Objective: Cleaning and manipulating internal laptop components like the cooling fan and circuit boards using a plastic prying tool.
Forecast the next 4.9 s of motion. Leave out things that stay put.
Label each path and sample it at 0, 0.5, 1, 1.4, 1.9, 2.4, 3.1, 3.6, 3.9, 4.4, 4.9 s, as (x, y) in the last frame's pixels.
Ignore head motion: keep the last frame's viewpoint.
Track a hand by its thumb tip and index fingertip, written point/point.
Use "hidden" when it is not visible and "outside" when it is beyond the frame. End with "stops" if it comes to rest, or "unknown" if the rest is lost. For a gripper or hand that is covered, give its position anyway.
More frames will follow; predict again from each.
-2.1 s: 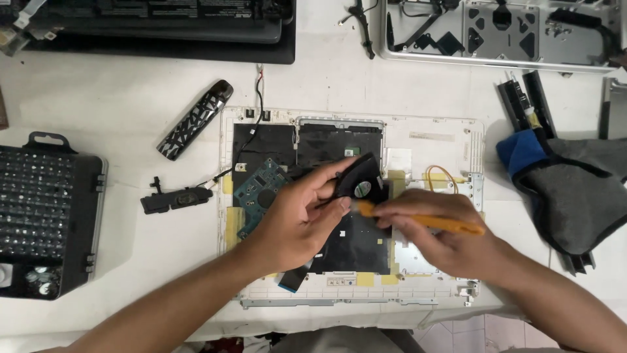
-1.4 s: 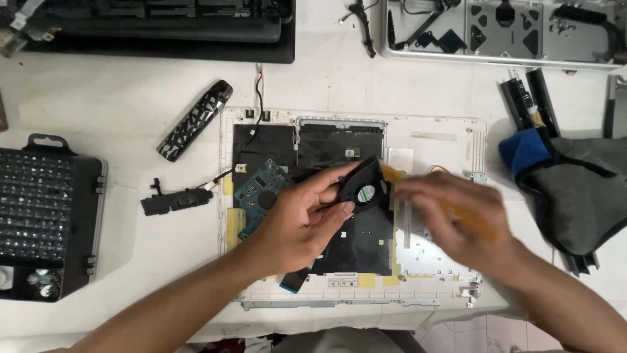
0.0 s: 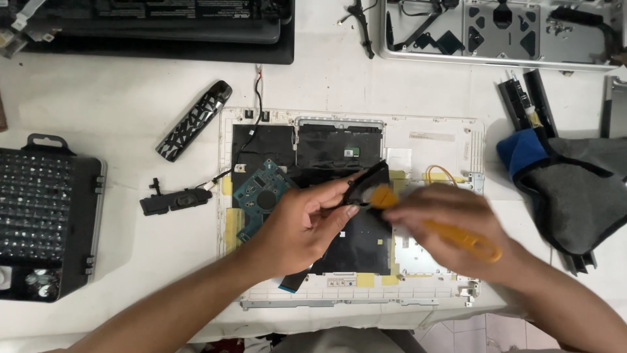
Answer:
black laptop cooling fan: (368, 188) (365, 187) (369, 193) (368, 194) (379, 202) (367, 212) (373, 210) stops
orange-handled brush: (436, 226) (430, 234) (436, 241) (435, 242) (503, 235) (439, 225) (440, 204) (442, 203) (440, 207) (438, 208) (436, 215)
left hand: (352, 216)/(356, 177) (347, 208)/(340, 168) (351, 212)/(348, 175) (351, 214)/(349, 175) (356, 220)/(366, 210) (352, 237)/(370, 214) (365, 244)/(365, 226) (364, 243)/(358, 233) (366, 245)/(365, 224) (364, 244)/(359, 231) (364, 243)/(358, 231)
right hand: (407, 224)/(391, 217) (398, 223)/(387, 221) (424, 219)/(408, 239) (422, 223)/(408, 240) (481, 227)/(470, 234) (402, 236)/(397, 222) (407, 205)/(399, 199) (409, 199)/(404, 206) (413, 207)/(408, 215) (405, 208)/(395, 214) (400, 215)/(387, 218)

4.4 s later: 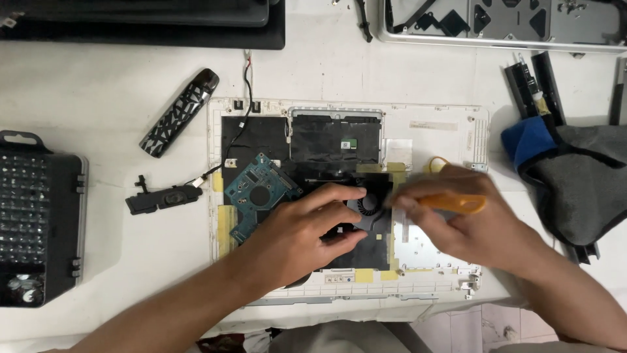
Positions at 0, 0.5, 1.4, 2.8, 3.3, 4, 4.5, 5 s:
black laptop cooling fan: (369, 203) (369, 203) (369, 205) (368, 207) (370, 204) (375, 211) (376, 220) (372, 205)
orange-handled brush: (439, 201) (437, 209) (433, 208) (423, 231) (423, 231) (450, 191) (410, 225) (419, 217)
left hand: (361, 239)/(355, 225) (361, 238)/(354, 226) (360, 240)/(354, 228) (362, 243)/(364, 215) (363, 243)/(365, 216) (369, 262)/(364, 190) (371, 251)/(363, 210) (356, 219)/(356, 210)
right hand: (404, 202)/(393, 207) (399, 209)/(385, 213) (407, 208)/(387, 205) (387, 237)/(374, 237) (387, 235)/(374, 237) (419, 182)/(412, 174) (384, 241)/(374, 209) (394, 226)/(382, 201)

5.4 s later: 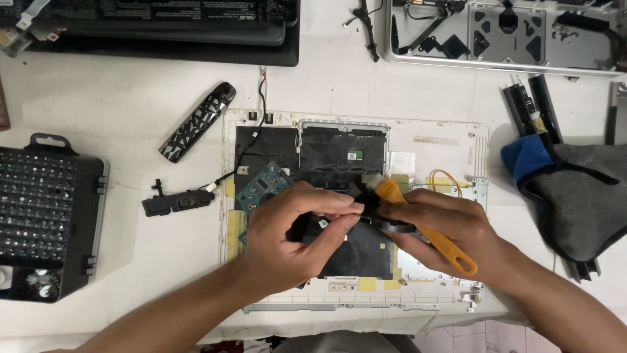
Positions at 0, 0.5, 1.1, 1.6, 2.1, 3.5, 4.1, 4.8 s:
black laptop cooling fan: (379, 216) (380, 218) (366, 203) (368, 213) (381, 194) (366, 190) stops
orange-handled brush: (425, 228) (439, 210) (445, 224) (439, 205) (447, 208) (439, 214) (427, 229) (444, 216)
left hand: (355, 221)/(348, 203) (367, 239)/(366, 225) (361, 216)/(358, 204) (359, 216)/(372, 190) (348, 206)/(358, 164) (355, 218)/(363, 176) (355, 216)/(354, 175) (353, 213)/(350, 173)
right hand: (391, 235)/(384, 211) (396, 226)/(395, 210) (419, 212)/(396, 210) (399, 220)/(395, 194) (408, 218)/(420, 197) (410, 222)/(393, 196) (405, 238)/(377, 218) (412, 214)/(400, 204)

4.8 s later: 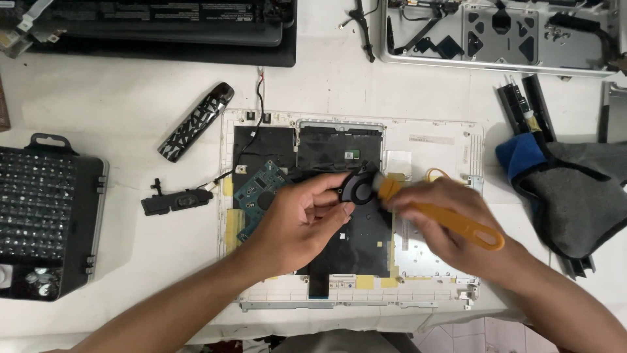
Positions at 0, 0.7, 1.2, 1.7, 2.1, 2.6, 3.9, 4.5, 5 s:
orange-handled brush: (441, 215) (468, 210) (461, 211) (439, 213) (430, 229) (427, 236) (421, 243) (430, 229) (426, 233)
left hand: (351, 212)/(348, 173) (351, 213)/(350, 173) (350, 213)/(350, 172) (353, 213)/(351, 173) (352, 212)/(352, 174) (353, 212)/(352, 173) (352, 212)/(363, 188) (345, 211)/(358, 183) (343, 212)/(356, 184)
right hand: (409, 213)/(397, 204) (428, 199)/(413, 199) (421, 202)/(408, 204) (406, 209)/(394, 202) (396, 231)/(382, 228) (392, 241)/(378, 237) (389, 249)/(373, 241) (396, 226)/(375, 221) (395, 231)/(375, 226)

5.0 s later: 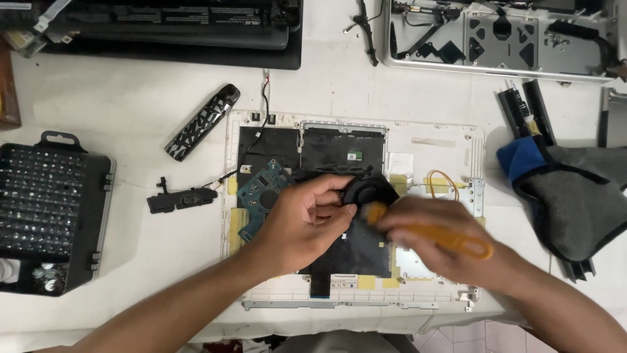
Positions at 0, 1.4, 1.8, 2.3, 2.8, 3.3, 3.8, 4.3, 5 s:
black laptop cooling fan: (368, 193) (365, 191) (370, 192) (370, 193) (368, 193) (368, 191) (366, 188) (357, 183) (361, 201)
orange-handled brush: (428, 231) (440, 218) (422, 240) (419, 247) (424, 242) (433, 231) (435, 231) (437, 220) (426, 214)
left hand: (346, 211)/(359, 184) (355, 212)/(355, 177) (356, 211)/(363, 186) (356, 210)/(363, 186) (356, 211)/(361, 185) (356, 212)/(356, 180) (355, 211)/(357, 180) (356, 208)/(356, 192) (360, 224)/(367, 210)
right hand: (398, 230)/(378, 224) (406, 214)/(391, 207) (388, 245)/(375, 237) (386, 250)/(373, 242) (388, 246)/(376, 236) (397, 234)/(390, 227) (402, 226)/(391, 221) (400, 216)/(391, 212) (386, 223)/(386, 208)

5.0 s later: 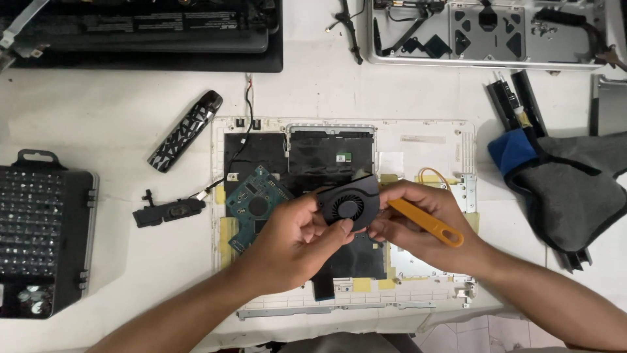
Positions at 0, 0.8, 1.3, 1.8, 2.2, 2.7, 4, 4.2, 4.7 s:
black laptop cooling fan: (350, 205) (352, 208) (354, 211) (364, 192) (369, 181) (375, 175) (373, 175) (375, 173) (375, 195)
orange-handled brush: (416, 215) (415, 213) (414, 212) (425, 206) (426, 198) (431, 196) (431, 194) (433, 194) (437, 201)
black patterned vape device: (185, 130) (185, 130) (185, 130) (185, 130) (176, 127) outside outside outside outside
left hand: (349, 229)/(356, 214) (353, 232)/(340, 253) (354, 236)/(340, 260) (301, 200)/(313, 154) (181, 145)/(173, 140) outside outside outside (368, 254)/(352, 153)
right hand: (377, 225)/(376, 210) (379, 229)/(374, 206) (380, 224)/(369, 212) (388, 202)/(376, 196) (394, 192)/(382, 187) (397, 187)/(386, 184) (396, 186)/(389, 183) (396, 185)/(386, 179) (399, 196)/(387, 194)

